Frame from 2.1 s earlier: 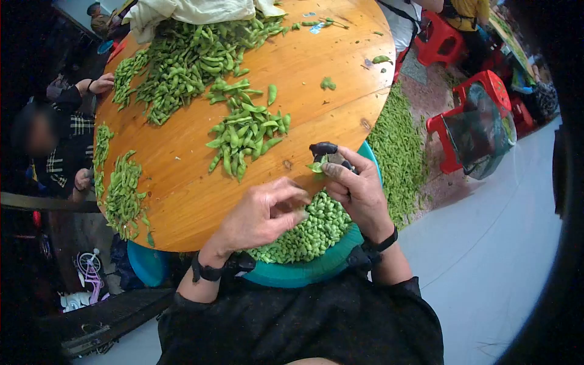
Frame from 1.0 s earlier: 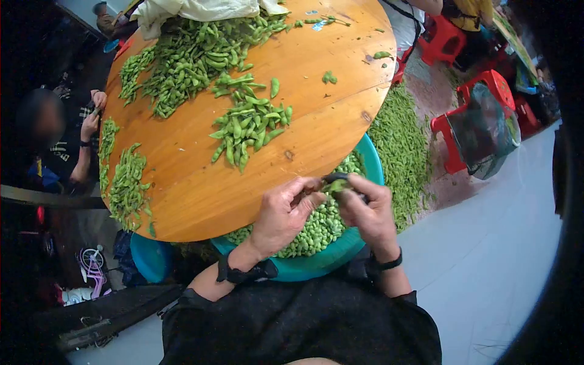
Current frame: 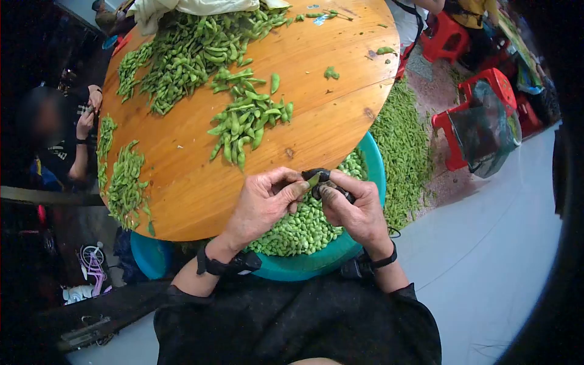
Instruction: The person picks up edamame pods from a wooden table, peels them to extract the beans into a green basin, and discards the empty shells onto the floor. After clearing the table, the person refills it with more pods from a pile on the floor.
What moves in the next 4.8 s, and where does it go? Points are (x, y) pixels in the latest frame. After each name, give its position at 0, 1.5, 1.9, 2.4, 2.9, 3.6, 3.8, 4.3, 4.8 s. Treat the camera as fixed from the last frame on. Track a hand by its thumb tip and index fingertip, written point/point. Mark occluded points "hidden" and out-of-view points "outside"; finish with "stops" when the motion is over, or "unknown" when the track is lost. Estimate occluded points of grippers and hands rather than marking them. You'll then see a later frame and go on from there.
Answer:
green edamame pod: (313, 181) (315, 190) (311, 195) (332, 211) hidden hidden hidden hidden hidden
green edamame pod: hidden hidden hidden hidden hidden (310, 138) (319, 158) (313, 194) (310, 201)
left hand: (305, 186)/(308, 187) (314, 193)/(318, 200) (303, 201)/(312, 196) (307, 229)/(314, 228) (281, 115)/(284, 102) (294, 143)/(302, 133) (308, 160)/(309, 151) (309, 202)/(302, 197) (311, 211)/(308, 189)
right hand: (325, 191)/(314, 182) (325, 200)/(322, 188) (323, 206)/(321, 194) (344, 214)/(338, 205) (421, 182)/(423, 164) (392, 178)/(391, 169) (367, 188)/(362, 177) (322, 196)/(311, 192) (320, 207)/(315, 210)

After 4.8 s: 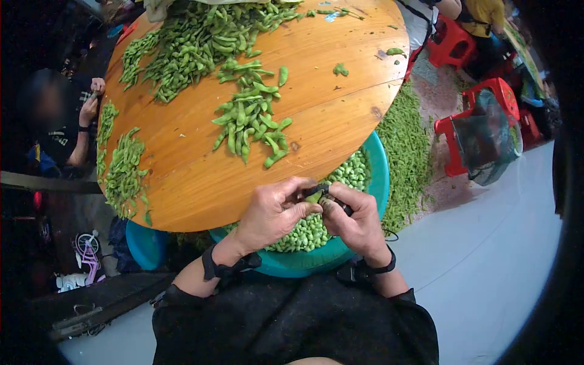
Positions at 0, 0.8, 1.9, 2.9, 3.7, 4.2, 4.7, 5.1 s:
green edamame pod: (275, 158) (275, 158) (312, 192) (313, 197) (300, 195) hidden hidden hidden
green edamame pod: hidden hidden hidden hidden hidden hidden (295, 157) (297, 172)
left hand: (315, 206)/(313, 184) (295, 206)/(296, 180) (302, 188)/(305, 197) (308, 191)/(313, 206) (298, 195)/(308, 187) (266, 152)/(272, 141) (289, 163)/(290, 156) (292, 164)/(293, 165)
right hand: (325, 204)/(319, 206) (421, 183)/(423, 176) (323, 196)/(312, 187) (326, 199)/(317, 195) (319, 206)/(315, 191) (431, 182)/(432, 170) (325, 186)/(317, 171) (320, 178)/(312, 162)

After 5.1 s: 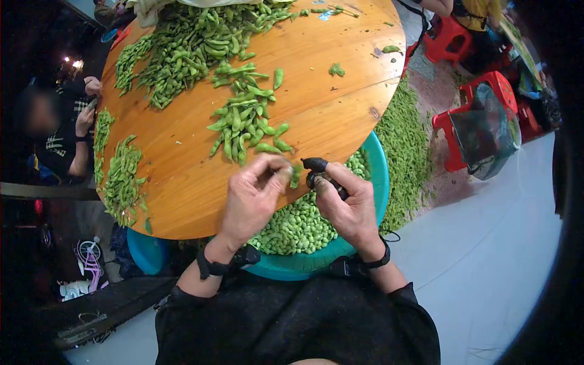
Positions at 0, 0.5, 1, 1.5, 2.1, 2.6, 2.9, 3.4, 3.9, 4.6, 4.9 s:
green edamame pod: (295, 178) (306, 186) (317, 200) (319, 205) (318, 205) (324, 208) (321, 215) (308, 206) (321, 205) hidden hidden
left hand: (289, 169)/(290, 170) (299, 190)/(296, 188) (310, 200)/(311, 202) (314, 205)/(314, 207) (317, 199)/(316, 208) (317, 202)/(323, 209) (311, 202)/(318, 214) (310, 200)/(318, 208) (312, 201)/(328, 206) (289, 209)/(284, 199) (286, 203)/(286, 191)
right hand: (318, 183)/(309, 167) (319, 195)/(310, 179) (331, 212)/(324, 197) (329, 213)/(327, 202) (334, 207)/(331, 197) (333, 212)/(329, 198) (331, 219)/(327, 206) (325, 213)/(324, 206) (337, 206)/(336, 193) (430, 183)/(437, 173) (417, 181)/(419, 173)

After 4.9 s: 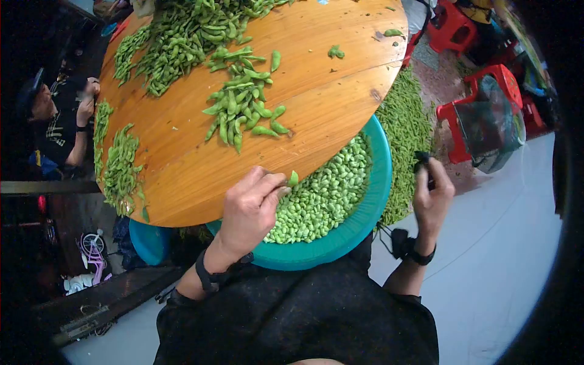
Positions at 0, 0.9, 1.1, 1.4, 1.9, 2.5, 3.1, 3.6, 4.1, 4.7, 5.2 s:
short green edamame pod: (293, 179) (319, 185) (321, 186) (318, 186) hidden hidden hidden hidden hidden hidden hidden
green edamame pod: (265, 131) (265, 131) (265, 131) (265, 131) (286, 148) (315, 171) (319, 183) (314, 186) (346, 174) hidden hidden
green edamame pod: (279, 128) (279, 128) (279, 128) (279, 128) (279, 128) (279, 128) (279, 128) (279, 128) (279, 128) (284, 133) (315, 177)
left hand: (283, 188)/(282, 175) (313, 194)/(309, 194) (311, 192)/(307, 195) (305, 184)/(305, 189) (267, 143)/(266, 126) (308, 178)/(309, 162) (308, 190)/(303, 177) (313, 196)/(313, 170) (308, 203)/(322, 184) (274, 136)/(282, 125) (306, 186)/(302, 179)
right hand: (421, 169)/(423, 160) (327, 197)/(321, 193) (328, 201)/(320, 195) (327, 196)/(323, 189) (429, 164)/(430, 155) (341, 188)/(330, 178) (328, 191)/(323, 197) (327, 198)/(327, 198) (353, 186)/(352, 179) (394, 177)/(391, 163) (326, 187)/(315, 181)

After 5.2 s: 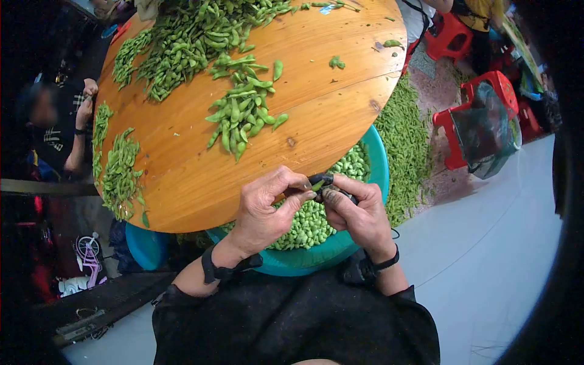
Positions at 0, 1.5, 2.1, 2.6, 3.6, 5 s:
green edamame pod: (317, 185) (386, 178) hidden hidden hidden hidden
green edamame pod: (280, 120) (280, 120) (301, 136) (315, 188) (325, 190) (322, 191)
left hand: (307, 194)/(304, 187) (307, 201)/(313, 178) (298, 136)/(297, 128) (310, 188)/(305, 191) (321, 189)/(315, 196) (322, 193)/(323, 196)
right hand: (327, 194)/(316, 189) (394, 188)/(392, 183) (390, 184)/(387, 171) (327, 194)/(315, 182) (336, 196)/(327, 188) (332, 197)/(329, 189)

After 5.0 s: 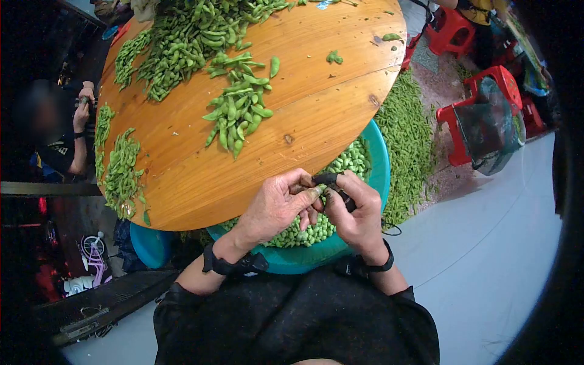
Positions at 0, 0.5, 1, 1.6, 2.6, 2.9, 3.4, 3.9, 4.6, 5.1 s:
green edamame pod: (263, 111) (263, 111) (263, 111) (300, 149) (317, 185) (314, 193) (319, 193) hidden hidden hidden
long green edamame pod: hidden hidden hidden hidden (255, 120) (255, 120) (255, 120) (259, 116) (311, 174) (313, 192)
left hand: (319, 190)/(320, 194) (313, 198)/(323, 191) (257, 148)/(267, 137) (285, 155)/(289, 141) (313, 188)/(309, 187) (314, 188)/(306, 192) (310, 197)/(318, 187) (251, 130)/(246, 125) (299, 191)/(291, 183) (298, 206)/(289, 202)
right hand: (330, 195)/(327, 186) (335, 192)/(332, 179) (447, 168)/(453, 158) (354, 181)/(347, 163) (327, 198)/(322, 182) (325, 197)/(320, 183) (341, 195)/(337, 188) (422, 171)/(425, 156) (328, 180)/(316, 182) (328, 190)/(316, 193)

